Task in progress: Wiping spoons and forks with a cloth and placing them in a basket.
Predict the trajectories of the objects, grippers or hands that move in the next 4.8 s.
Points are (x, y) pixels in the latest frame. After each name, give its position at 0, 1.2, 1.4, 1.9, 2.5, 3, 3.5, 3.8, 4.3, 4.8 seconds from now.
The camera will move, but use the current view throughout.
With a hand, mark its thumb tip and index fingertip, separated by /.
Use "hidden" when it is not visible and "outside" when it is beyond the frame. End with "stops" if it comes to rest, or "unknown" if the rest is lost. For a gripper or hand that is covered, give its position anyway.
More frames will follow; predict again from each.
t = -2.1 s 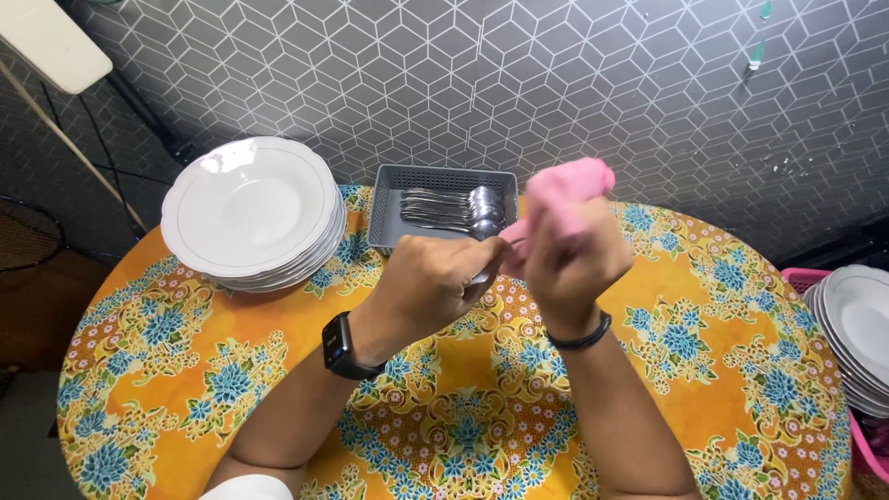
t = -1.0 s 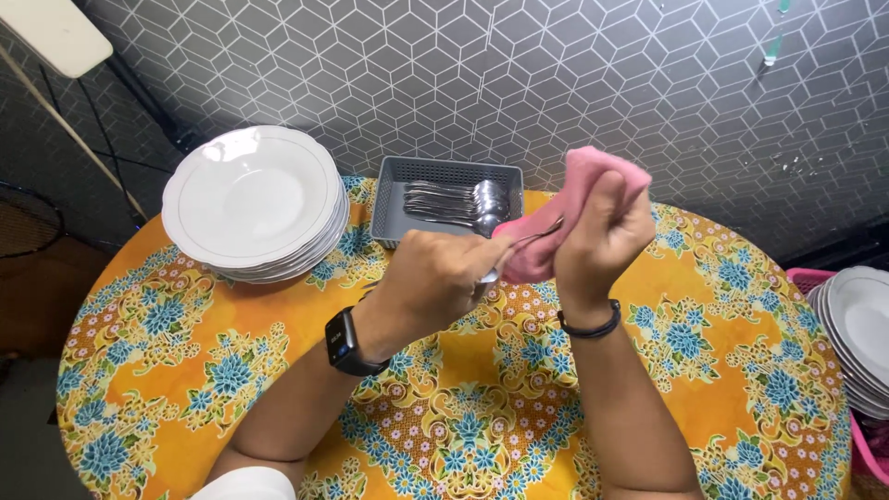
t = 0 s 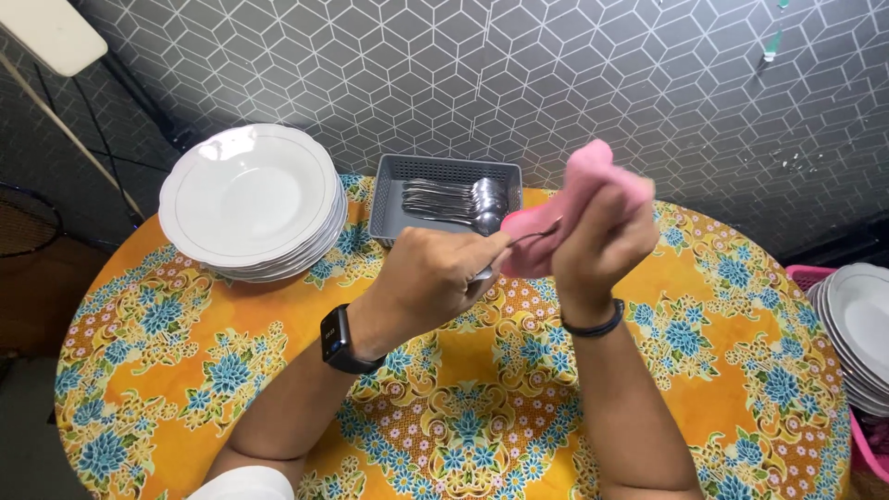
pink cloth: (576, 201) (564, 195) (555, 206) (568, 200) (577, 205) (574, 201) (575, 206) (573, 201) (563, 204) (548, 203)
metal spoon: (525, 239) (510, 246) (503, 246) (508, 247) (532, 245) (525, 242) (526, 245) (517, 247) (521, 237) (516, 238)
left hand: (505, 263)/(512, 237) (501, 268)/(502, 252) (502, 261)/(509, 232) (503, 268)/(505, 247) (508, 273)/(515, 250) (501, 274)/(522, 235) (501, 274)/(512, 243) (497, 277)/(512, 243) stops
right hand: (615, 186)/(589, 184) (575, 189)/(563, 183) (565, 213)/(548, 201) (581, 198)/(569, 192) (636, 180)/(600, 176) (630, 182)/(595, 173) (624, 167)/(595, 166) (609, 175)/(570, 187) (616, 162)/(587, 162) (586, 156)/(568, 167)

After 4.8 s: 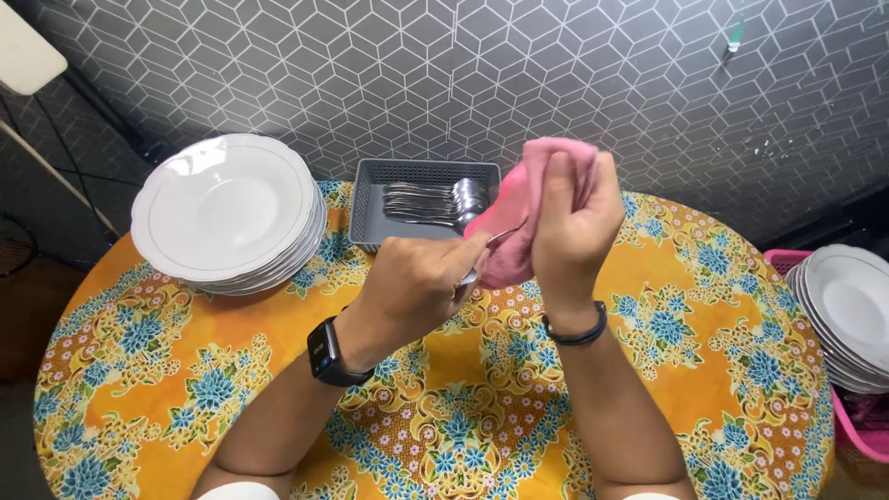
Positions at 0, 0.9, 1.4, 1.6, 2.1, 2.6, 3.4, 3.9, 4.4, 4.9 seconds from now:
pink cloth: (525, 201) (536, 194) (507, 195) (506, 250) (522, 205) (531, 191) (485, 196) (480, 188) (485, 186) (533, 149)
metal spoon: (496, 237) (503, 231) (478, 209) (459, 259) (468, 239) (478, 221) (463, 221) (462, 222) (467, 223) (481, 206)
bunch of metal spoons: (465, 279) (464, 277) (438, 246) (401, 267) (413, 260) (426, 254) (441, 252) (444, 251) (451, 253) (454, 252)
left hand: (481, 264)/(487, 239) (481, 274)/(491, 236) (466, 234)/(472, 214) (442, 277)/(453, 265) (451, 259)/(461, 250) (460, 244)/(466, 229) (455, 242)/(459, 223) (462, 238)/(462, 225) (463, 250)/(462, 227) (467, 240)/(472, 211)
right hand: (560, 153)/(543, 164) (598, 176)/(566, 168) (522, 174)/(517, 140) (514, 256)/(523, 246) (532, 191)/(522, 167) (563, 154)/(563, 133) (494, 182)/(488, 175) (487, 183)/(480, 176) (497, 178)/(495, 175) (515, 163)/(518, 156)

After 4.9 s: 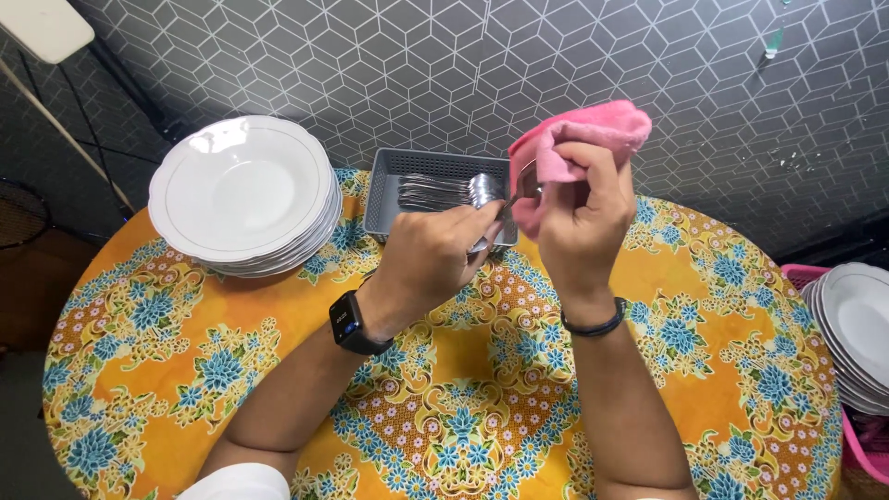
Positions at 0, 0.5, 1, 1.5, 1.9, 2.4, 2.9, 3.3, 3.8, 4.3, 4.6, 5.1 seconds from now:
pink cloth: (569, 146) (567, 146) (558, 153) (533, 178) (535, 178) (534, 204) (472, 265) (544, 165) (510, 179) (457, 262) (453, 260) (433, 254)
metal spoon: (511, 200) (510, 200) (506, 200) (501, 184) (517, 193) (501, 200) (433, 232) (493, 190) (507, 207) (487, 296) (486, 282) (432, 171)
bunch of metal spoons: (479, 244) (478, 245) (474, 243) (360, 247) (370, 257) (455, 231) (413, 228) (435, 209) (443, 215) (404, 189) (411, 188) (398, 168)
left hand: (493, 234)/(501, 205) (495, 233)/(500, 204) (493, 231)/(498, 203) (471, 217)/(485, 188) (496, 228)/(507, 193) (481, 223)/(496, 196) (447, 253)/(435, 227) (473, 205)/(463, 210) (486, 209)/(485, 213) (449, 204)/(446, 192) (454, 196)/(443, 187) (428, 155)/(430, 155)
right hand: (549, 159)/(554, 152) (549, 165)/(557, 154) (550, 170)/(552, 157) (568, 156)/(574, 139) (571, 154)/(572, 125) (552, 177)/(540, 147) (483, 271)/(474, 284) (568, 164)/(563, 164) (526, 175)/(526, 166) (472, 241)/(483, 239) (465, 227)/(463, 245) (451, 236)/(425, 247)

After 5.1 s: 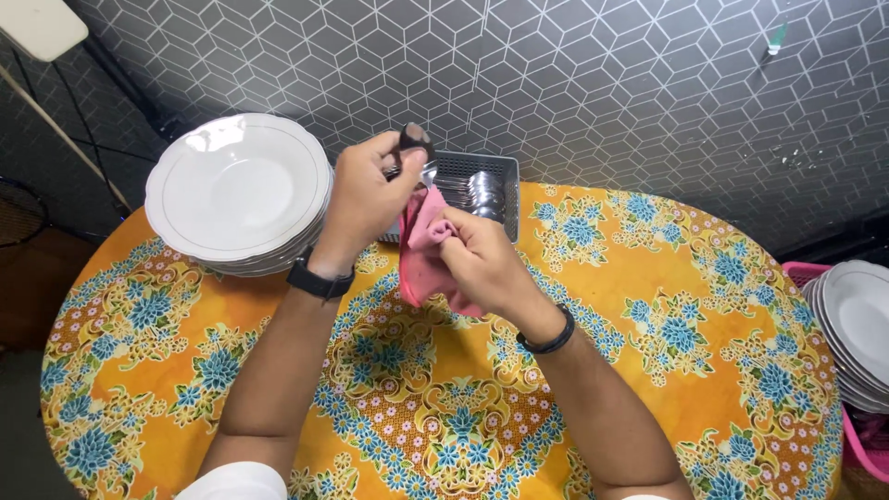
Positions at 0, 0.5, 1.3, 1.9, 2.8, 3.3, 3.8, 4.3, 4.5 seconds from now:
pink cloth: (428, 253) (502, 199) (560, 199) (560, 197) (562, 197) (562, 198) (560, 198) (558, 195) (563, 164)
metal spoon: (425, 169) (333, 154) (427, 186) (489, 204) (491, 220) hidden hidden hidden hidden
bunch of metal spoons: (392, 167) (305, 226) (327, 222) (379, 178) (394, 192) (401, 182) (376, 179) (353, 196) (368, 218)
left hand: (421, 154)/(424, 154) (322, 99)/(332, 114) (438, 171)/(428, 165) (494, 192)/(489, 174) (482, 238)/(500, 210) (485, 213)/(494, 210) (457, 203)/(466, 199) (490, 229)/(458, 193) (415, 156)/(417, 179)
right hand: (446, 234)/(419, 246) (536, 186)/(507, 173) (582, 181)/(575, 166) (582, 181)/(577, 162) (584, 183)/(583, 159) (583, 182)/(579, 162) (582, 180)/(577, 161) (585, 162)/(573, 163) (605, 131)/(591, 126)

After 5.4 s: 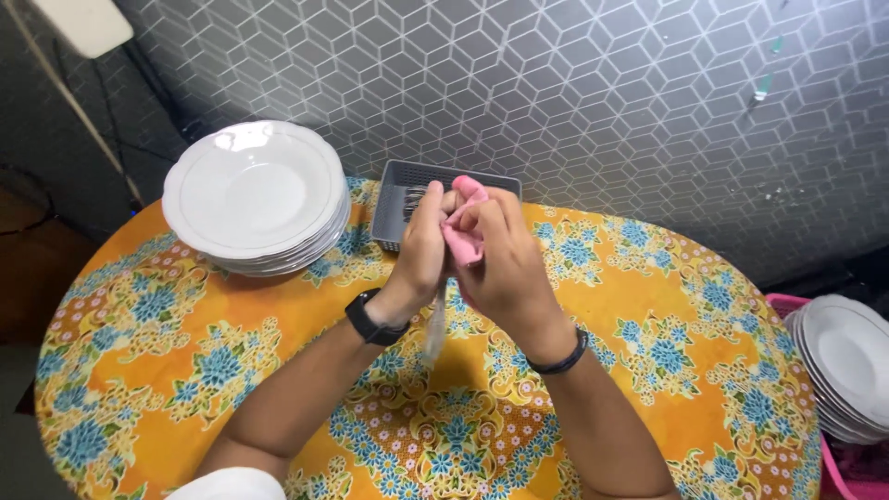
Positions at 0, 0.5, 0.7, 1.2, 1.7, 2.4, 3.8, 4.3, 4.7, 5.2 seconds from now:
pink cloth: (463, 225) (501, 257) (510, 257) (537, 233) (487, 200) (500, 200) (538, 186) (564, 179) (551, 190) (514, 203)
left hand: (430, 184)/(453, 224) (487, 211)/(516, 249) (491, 218)/(521, 253) (501, 237)/(500, 260) (485, 213)/(486, 241) (486, 228)/(483, 257) (505, 242)/(513, 264) (505, 244)/(513, 268) (502, 239)/(512, 260) (499, 239)/(496, 257)
right hand: (449, 240)/(460, 213) (489, 246)/(500, 222) (494, 247)/(505, 224) (540, 206)/(536, 197) (479, 220)/(490, 204) (519, 214)/(502, 194) (538, 201)/(542, 190) (562, 196)/(561, 183) (545, 202)/(542, 190) (521, 209)/(520, 201)

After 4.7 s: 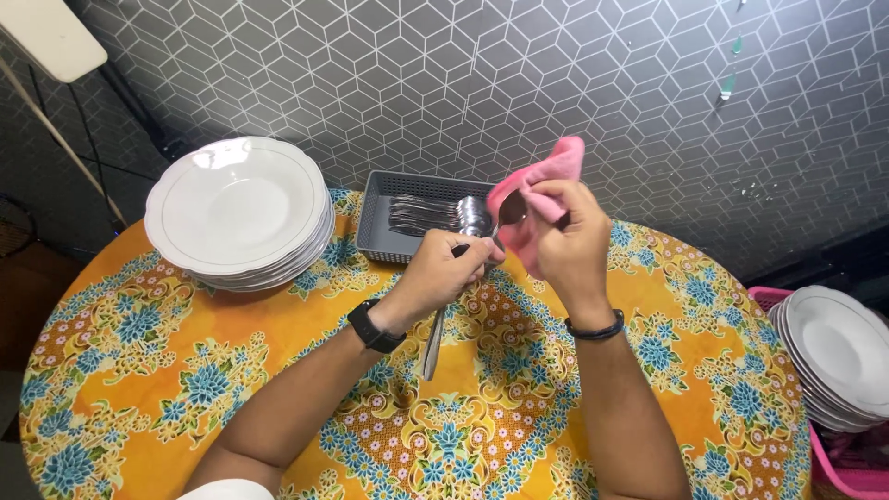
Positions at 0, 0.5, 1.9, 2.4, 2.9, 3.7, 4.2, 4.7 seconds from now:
pink cloth: (536, 192) (500, 206) (526, 215) (544, 199) (551, 199) (542, 208) (557, 200) (556, 204)
bunch of metal spoons: (439, 317) (421, 330) (499, 247) (501, 262) (507, 264) (500, 264) (504, 270) (512, 267)
left hand: (490, 241)/(501, 263) (487, 242)/(485, 260) (496, 257)/(487, 262) (502, 274)/(495, 266) (509, 277)/(509, 261) (502, 277)/(498, 268) (505, 284)/(511, 265) (509, 286)/(511, 271)
right hand: (530, 203)/(527, 192) (508, 212)/(506, 203) (547, 190)/(542, 191) (547, 191)/(546, 200) (559, 196)/(562, 201) (555, 194)/(552, 202) (556, 211)/(555, 216) (573, 207)/(563, 205)

